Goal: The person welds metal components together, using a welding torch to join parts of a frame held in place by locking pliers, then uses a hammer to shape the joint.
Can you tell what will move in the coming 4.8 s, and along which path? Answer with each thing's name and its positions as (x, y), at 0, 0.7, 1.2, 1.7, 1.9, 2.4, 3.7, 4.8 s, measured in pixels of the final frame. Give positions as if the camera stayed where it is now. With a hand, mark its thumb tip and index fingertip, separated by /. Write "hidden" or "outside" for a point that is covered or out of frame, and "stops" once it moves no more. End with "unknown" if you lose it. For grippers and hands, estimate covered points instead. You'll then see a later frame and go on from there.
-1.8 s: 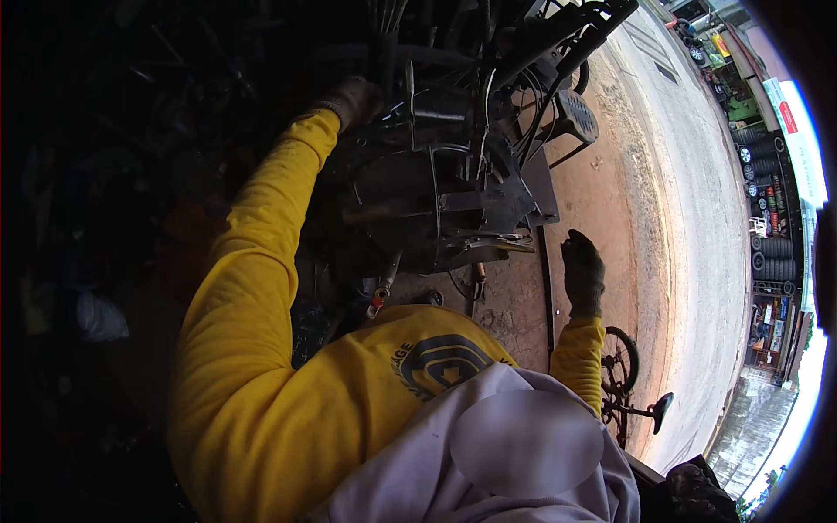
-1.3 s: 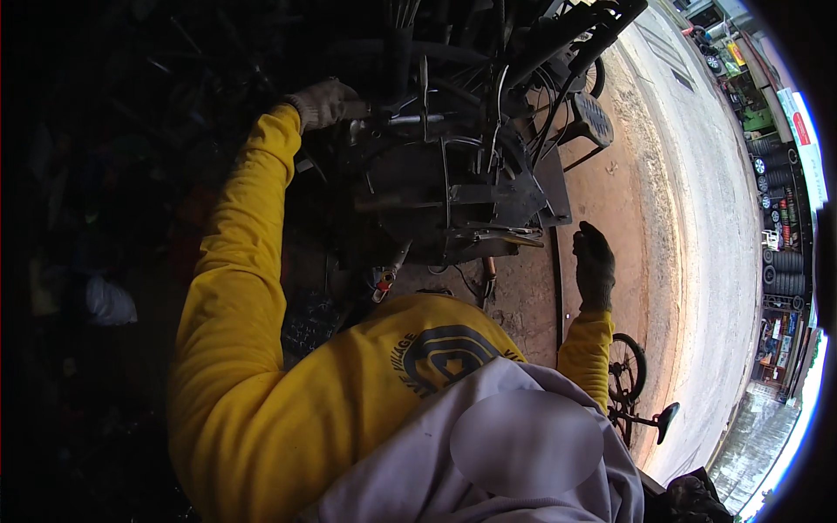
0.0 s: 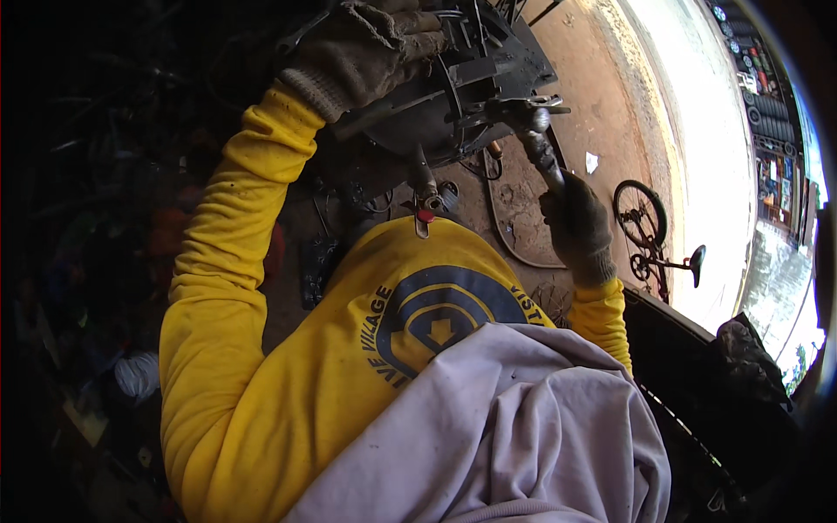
welded metal hammer: (539, 146) (471, 154) (440, 182) (438, 192) (472, 150) (431, 194) (464, 155) (565, 126)
left hand: (421, 53)/(441, 32) (424, 57)/(443, 54) (420, 57)/(441, 50) (426, 55)/(450, 46) (423, 54)/(446, 46) (422, 52)/(445, 44) (412, 59)/(429, 51) (382, 59)/(423, 30)
right hand: (542, 196)/(550, 170) (511, 189)/(522, 173) (502, 208)/(505, 167) (505, 211)/(515, 185) (508, 194)/(521, 180) (502, 206)/(506, 175) (511, 189)/(522, 180) (550, 173)/(509, 155)

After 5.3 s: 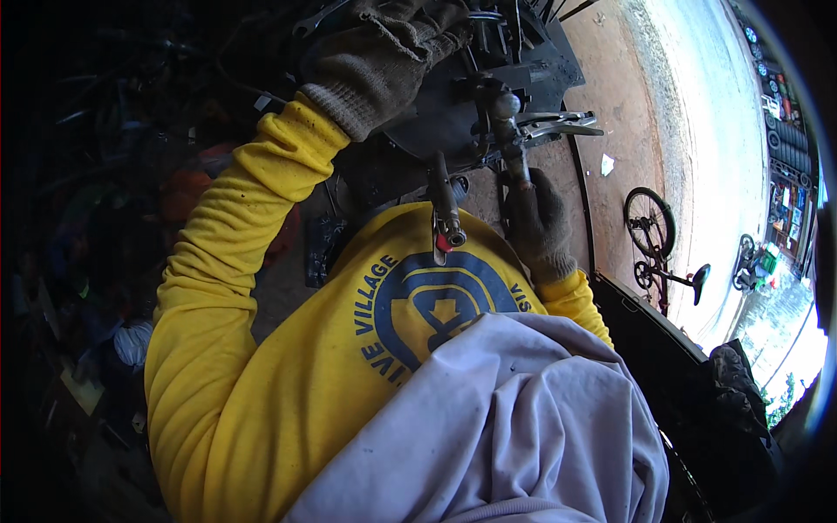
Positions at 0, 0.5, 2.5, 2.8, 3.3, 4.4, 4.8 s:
welded metal hammer: (510, 141) (522, 137) outside (280, 38) (372, 4) (344, 25) (344, 25)
locking pliers with red lever: (445, 209) (445, 209) (445, 209) (445, 209) (445, 209) (447, 231) (450, 243)
left hand: (414, 55)/(450, 29) (408, 45)/(462, 29) (501, 49)/(517, 21) (299, 43)/(295, 43) (372, 19)/(361, 6) (451, 251)/(484, 190) (456, 253)/(487, 227)
right hand: (517, 180)/(502, 183) (523, 180)/(505, 180) (471, 74)/(477, 32) (573, 184)/(567, 154) (526, 166)/(531, 148) (459, 227)/(435, 223) (448, 241)/(423, 224)

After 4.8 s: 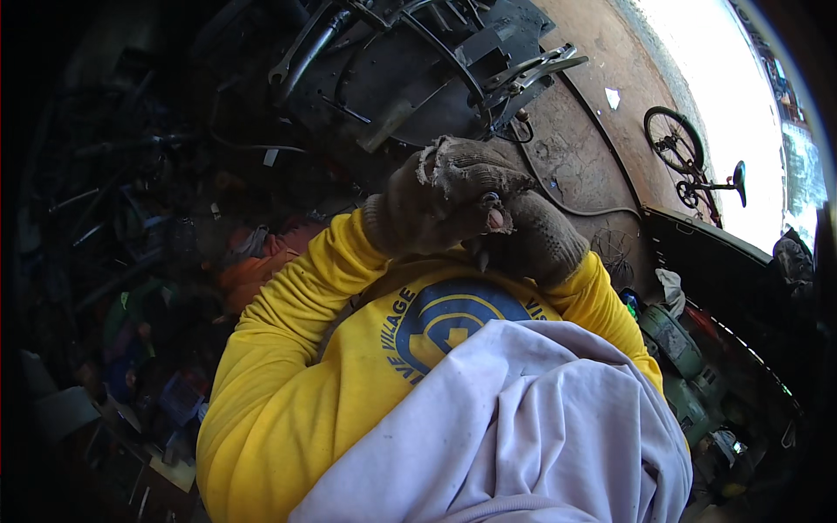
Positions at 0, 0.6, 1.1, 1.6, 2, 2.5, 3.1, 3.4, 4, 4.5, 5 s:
locking pliers with red lever: (490, 209) (531, 155) (517, 112) (481, 35) outside outside (527, 2) outside (531, 4) (523, 1) hidden
left hand: (501, 220)/(521, 185) (533, 196)/(546, 131) (515, 121)/(527, 43) (492, 29)/outside (467, 39)/outside (486, 44)/(520, 26) (484, 43)/(517, 33) (487, 38)/(522, 33) (503, 39)/(541, 20) (505, 37)/(538, 8) (492, 44)/(523, 32)
right hand: (489, 211)/(460, 204) (501, 240)/(483, 240) (595, 215)/(578, 116) outside (466, 6)/outside (458, 3)/outside outside outside (474, 7)/outside outside outside

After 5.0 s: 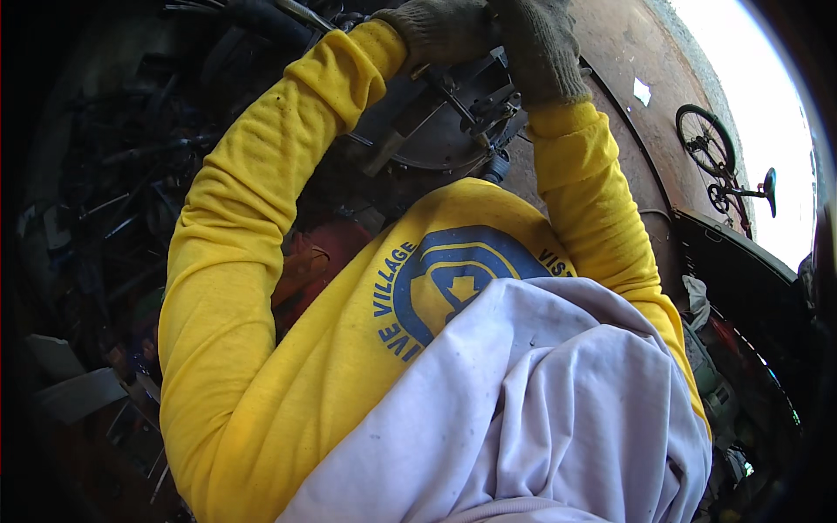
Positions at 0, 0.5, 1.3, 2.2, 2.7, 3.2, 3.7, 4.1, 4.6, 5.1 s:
locking pliers with red lever: hidden hidden (514, 0) outside (503, 3) (490, 7) (470, 42) stops
left hand: (496, 53)/(529, 38) (503, 45)/(531, 24) (506, 32)/(496, 14) (498, 34)/(489, 17) (485, 34)/(489, 21) (494, 35)/(536, 12) (401, 67)/(425, 44) (399, 58)/(418, 43) (395, 61)/(420, 48) (401, 59)/(414, 46)
right hand: outside outside outside/(535, 0) outside outside outside outside (510, 3)/outside outside outside

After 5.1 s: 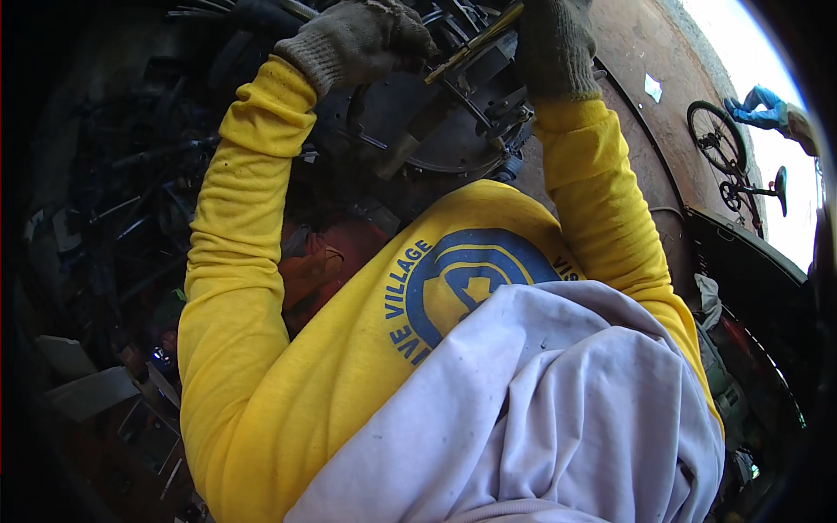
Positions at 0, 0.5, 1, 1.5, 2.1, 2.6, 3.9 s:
left hand: (411, 60)/(423, 47) (400, 63)/(427, 37) (413, 46)/(436, 30) (408, 55)/(429, 50) (409, 53)/(429, 45) (403, 1)/outside (509, 21)/(492, 12)

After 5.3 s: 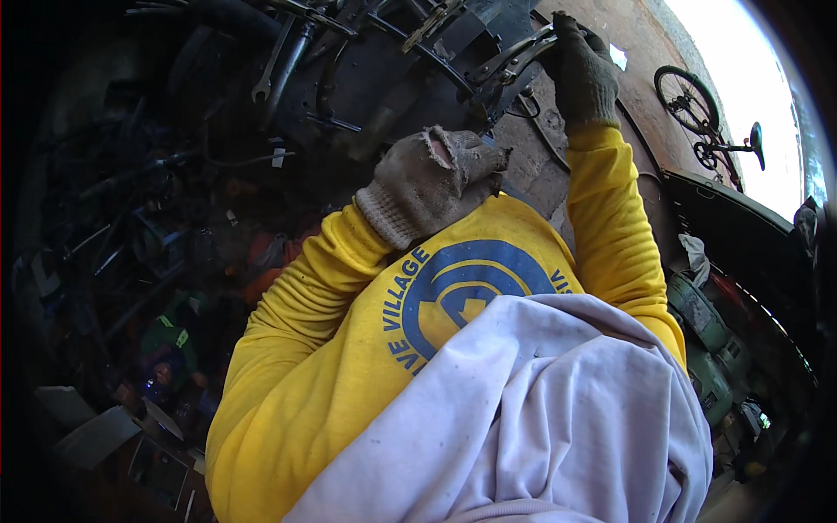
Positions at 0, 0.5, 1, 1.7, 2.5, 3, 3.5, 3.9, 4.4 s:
plain steel locking pliers: (515, 60) (543, 33) (530, 35) (562, 48) (537, 93) (532, 94) (562, 82) stops
left hand: (493, 186)/(498, 163) (532, 73)/(524, 33) (510, 57)/(498, 48) (522, 73)/(510, 51) (406, 90)/(419, 66) (404, 79)/(437, 57) (527, 92)/(547, 65) (526, 114)/(556, 87) (521, 95)/(540, 83)
right hand: (568, 20)/(556, 25) (544, 7)/(544, 19) (525, 9)/(536, 12) (568, 34)/(598, 27) (513, 122)/(545, 99) (511, 126)/(520, 107) (541, 113)/(544, 85) (566, 60)/(613, 37) (586, 48)/(603, 37)

